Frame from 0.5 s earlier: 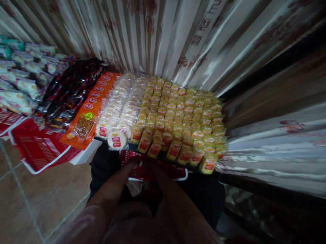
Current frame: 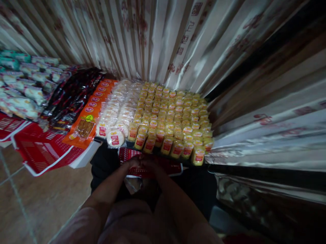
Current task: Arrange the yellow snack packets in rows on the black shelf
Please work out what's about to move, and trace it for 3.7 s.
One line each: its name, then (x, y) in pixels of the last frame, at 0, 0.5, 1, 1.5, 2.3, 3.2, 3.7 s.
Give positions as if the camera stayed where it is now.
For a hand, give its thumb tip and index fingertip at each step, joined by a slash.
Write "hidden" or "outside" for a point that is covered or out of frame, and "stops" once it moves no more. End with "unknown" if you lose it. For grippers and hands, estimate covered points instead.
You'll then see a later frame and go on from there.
yellow snack packet: hidden (146, 162) (155, 172) (169, 177) (184, 152) (208, 155) (209, 156)
left hand: (145, 158)/(144, 159) (145, 164)/(144, 161) (154, 169)/(148, 167) (169, 179)/(168, 174) (193, 160)/(190, 150) (215, 158)/(217, 152) (215, 156)/(214, 152)
right hand: (139, 156)/(139, 154) (145, 158)/(146, 156) (156, 175)/(156, 167) (175, 184)/(173, 174) (191, 173)/(200, 161) (189, 174)/(193, 160) (192, 175)/(196, 162)

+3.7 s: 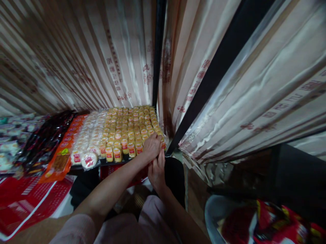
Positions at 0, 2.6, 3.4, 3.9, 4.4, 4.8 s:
yellow snack packet: hidden hidden (125, 179) (125, 173) (123, 168) (121, 163)
left hand: (161, 142)/(161, 140) (130, 172)/(130, 171) (126, 176)/(126, 175) (125, 174)/(123, 172) (127, 172)/(123, 163) (126, 166)/(121, 159)
right hand: (153, 164)/(152, 152) (134, 168)/(130, 169) (134, 177)/(128, 174) (131, 170)/(133, 160) (127, 164)/(129, 158) (134, 160)/(133, 156)

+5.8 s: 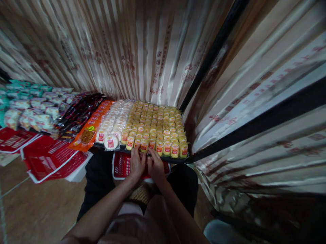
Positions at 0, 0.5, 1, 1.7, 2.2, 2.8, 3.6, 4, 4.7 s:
left hand: (143, 153)/(140, 145) (142, 154)/(143, 145) (142, 153)/(144, 144) (142, 158)/(147, 149) (133, 160)/(136, 149) (136, 156)/(137, 147) (128, 151)/(129, 143) (127, 151)/(130, 142) (128, 149)/(130, 140)
right hand: (150, 158)/(147, 149) (148, 158)/(145, 149) (149, 159)/(147, 149) (148, 159)/(146, 148) (145, 157)/(140, 147) (139, 154)/(135, 145) (140, 153)/(134, 144) (140, 153)/(134, 143) (139, 151)/(135, 141)

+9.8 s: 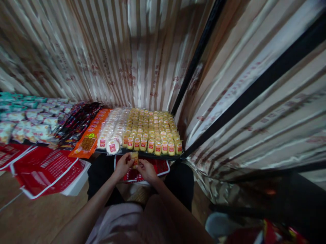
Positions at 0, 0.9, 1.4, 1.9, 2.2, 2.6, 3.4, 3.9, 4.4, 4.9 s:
yellow snack packet: (134, 159) (137, 153) (124, 143) (126, 143) (126, 144) (126, 144) (126, 142) (127, 141) (126, 141) hidden
left hand: (133, 160)/(133, 156) (136, 152)/(135, 148) (121, 143)/(120, 139) (122, 142)/(121, 138) (123, 143)/(124, 142) (123, 143)/(123, 143) (125, 145)/(127, 144) (127, 145)/(125, 139) (128, 147)/(125, 139) (138, 145)/(131, 135)
right hand: (137, 166)/(136, 163) (141, 158)/(141, 153) (132, 152)/(128, 145) (133, 152)/(130, 144) (134, 152)/(130, 145) (134, 152)/(129, 144) (131, 145)/(129, 137) (133, 144)/(131, 136) (151, 151)/(158, 143) (151, 147)/(162, 140)

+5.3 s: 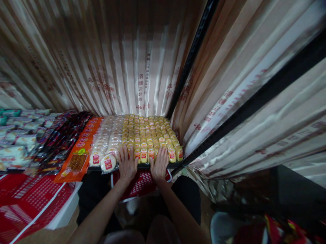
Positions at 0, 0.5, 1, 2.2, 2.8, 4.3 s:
left hand: (137, 158)/(132, 147) (141, 159)/(138, 148) (141, 159)/(138, 148) (141, 159)/(139, 148) (141, 159)/(139, 149) (161, 163)/(163, 152)
right hand: (152, 158)/(161, 149) (157, 158)/(168, 149) (156, 155)/(164, 147) (163, 152)/(175, 146) (164, 152)/(175, 146) (164, 151)/(178, 144)

